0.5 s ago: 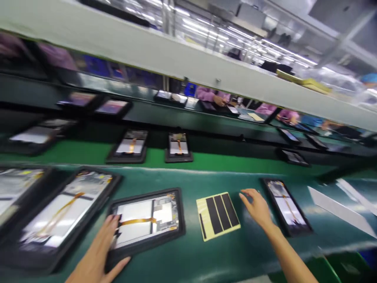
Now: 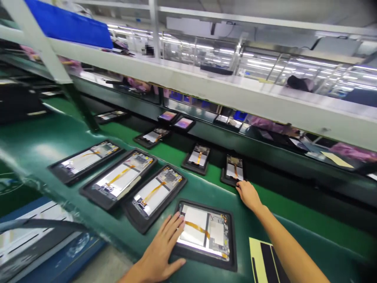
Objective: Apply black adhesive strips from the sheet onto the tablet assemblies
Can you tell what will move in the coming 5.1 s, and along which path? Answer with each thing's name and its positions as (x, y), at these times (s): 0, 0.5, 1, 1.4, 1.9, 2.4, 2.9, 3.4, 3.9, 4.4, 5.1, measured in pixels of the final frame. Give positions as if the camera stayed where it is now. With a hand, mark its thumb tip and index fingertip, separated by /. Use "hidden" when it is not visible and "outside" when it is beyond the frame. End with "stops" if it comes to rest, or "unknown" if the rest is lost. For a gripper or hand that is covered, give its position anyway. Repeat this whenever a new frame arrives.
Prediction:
open tablet assembly in black tray: (203, 233) (198, 232) (198, 232) (198, 232) (198, 232) (198, 232) (201, 230) (202, 227) (206, 227) (207, 228) (216, 213)
open tablet assembly in black tray: (234, 168) (202, 163) (156, 193) (159, 191) stops
open tablet assembly in black tray: (198, 157) (198, 157) (198, 157) (204, 160) (202, 152) (158, 188) stops
left hand: (184, 256)/(185, 224) (180, 268)/(186, 243) (182, 261)/(189, 246) (179, 256)/(186, 240) (179, 257)/(186, 238) (178, 255)/(186, 236) (168, 233)/(170, 218) (171, 231)/(174, 228) (181, 226)/(181, 231) (181, 225)/(180, 231) (166, 235)/(169, 235)
right hand: (236, 186)/(236, 187) (208, 173)/(210, 172) (166, 198)/(167, 188) (205, 175)/(207, 176) (209, 160)/(208, 161) (166, 247)/(163, 240) (208, 260)/(203, 255) (210, 259)/(205, 258) (209, 259)/(205, 257) (209, 258)/(205, 257) (227, 240)/(224, 236)

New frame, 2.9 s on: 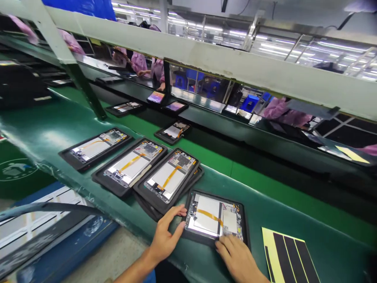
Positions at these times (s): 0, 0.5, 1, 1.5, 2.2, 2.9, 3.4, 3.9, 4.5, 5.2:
open tablet assembly in black tray: (215, 219) (216, 217) (220, 217) (222, 218) (233, 205) (264, 173) stops
open tablet assembly in black tray: (168, 176) (168, 176) (168, 176) (168, 176) (168, 176) (168, 176) (169, 176) (204, 233) (228, 232) (228, 232)
left hand: (181, 221)/(183, 207) (184, 219)/(187, 216) (193, 215)/(192, 219) (193, 214)/(192, 220) (181, 223)/(185, 224) (153, 218)/(150, 208) (146, 216)/(135, 199) unknown
right hand: (222, 248)/(216, 243) (223, 247)/(218, 245) (222, 247)/(217, 244) (223, 246)/(217, 244) (242, 230)/(239, 227) (210, 170)/(210, 167) (196, 160)/(197, 154) (247, 253)/(243, 233) (282, 265)/(286, 246) (212, 255)/(215, 228)

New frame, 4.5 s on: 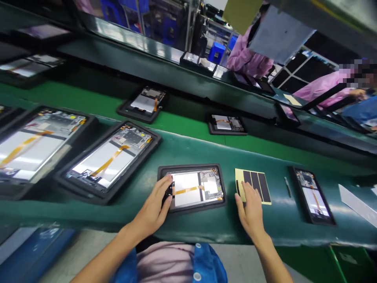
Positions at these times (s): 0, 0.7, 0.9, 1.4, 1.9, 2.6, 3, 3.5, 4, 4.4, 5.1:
left hand: (168, 197)/(173, 181) (170, 188)/(171, 183) (165, 191)/(169, 184) (171, 208)/(176, 193) (173, 208)/(176, 193) (173, 208)/(176, 193) (173, 208)/(176, 194) (169, 209)/(172, 193) (166, 209)/(170, 193) stops
right hand: (236, 195)/(240, 181) (179, 211)/(180, 189) (177, 211)/(178, 189) (177, 212)/(177, 190) (179, 211)/(178, 192) (179, 212)/(178, 192) (180, 213)/(178, 194) (181, 211)/(178, 193) (183, 208)/(177, 193) (186, 203)/(177, 190) (186, 203)/(176, 192)

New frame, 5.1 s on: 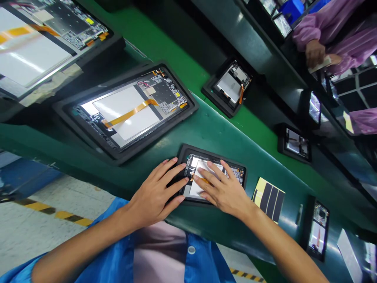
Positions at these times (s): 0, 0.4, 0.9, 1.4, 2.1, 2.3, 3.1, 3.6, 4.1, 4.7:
open tablet assembly in black tray: (211, 175) (213, 177) (211, 176) (210, 196) hidden (205, 221) (196, 191) (202, 184) (207, 184) (215, 183)
left hand: (180, 193)/(188, 181) (183, 194)/(193, 179) (183, 193)/(193, 179) (162, 206)/(171, 203) (171, 222)/(165, 213) (175, 222)/(168, 213) (170, 194)/(176, 192) (184, 199)/(189, 184) (187, 198)/(195, 178) (187, 195)/(194, 174)
right hand: (200, 193)/(193, 178) (200, 191)/(194, 178) (204, 189)/(195, 176) (198, 189)/(192, 185) (174, 212)/(177, 208) (178, 211)/(182, 210) (193, 185)/(194, 187) (194, 176)/(194, 179) (194, 175)/(195, 177) (214, 204)/(214, 195)

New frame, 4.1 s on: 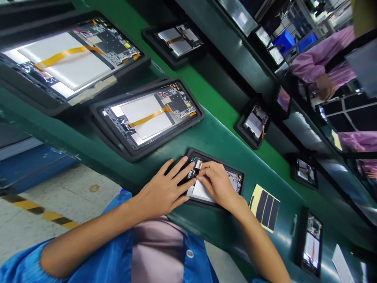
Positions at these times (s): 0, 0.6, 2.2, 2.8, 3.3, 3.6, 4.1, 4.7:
open tablet assembly in black tray: (213, 178) (219, 179) (304, 109) stops
open tablet assembly in black tray: (254, 123) (254, 123) (273, 134) (279, 157) (225, 184) (222, 203) (225, 192) (220, 190)
right hand: (198, 176)/(198, 178) (214, 204)/(215, 196) (262, 152)/(264, 151) (252, 167)/(251, 168) (213, 227)/(208, 215) (213, 214)/(209, 204) (232, 196)/(227, 192) (232, 203)/(229, 198)

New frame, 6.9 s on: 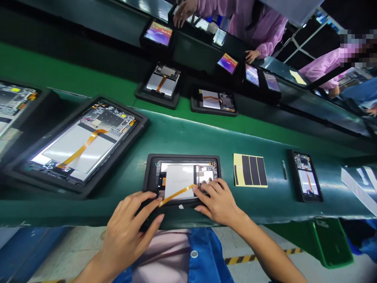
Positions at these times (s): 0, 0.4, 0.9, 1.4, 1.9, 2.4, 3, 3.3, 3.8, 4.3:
left hand: (157, 212)/(162, 202) (165, 206)/(169, 190) (175, 197)/(177, 176) (164, 195)/(168, 178) (157, 182)/(156, 184) (154, 184)/(159, 180) (165, 197)/(167, 182) (166, 198)/(166, 183) stops
right hand: (193, 208)/(193, 188) (193, 201)/(192, 184) (209, 192)/(204, 180) (171, 195)/(170, 180) (168, 207)/(169, 185) (166, 201)/(168, 180) (166, 203)/(166, 181) (166, 203)/(166, 182) (174, 194)/(166, 182) (177, 187)/(166, 183)

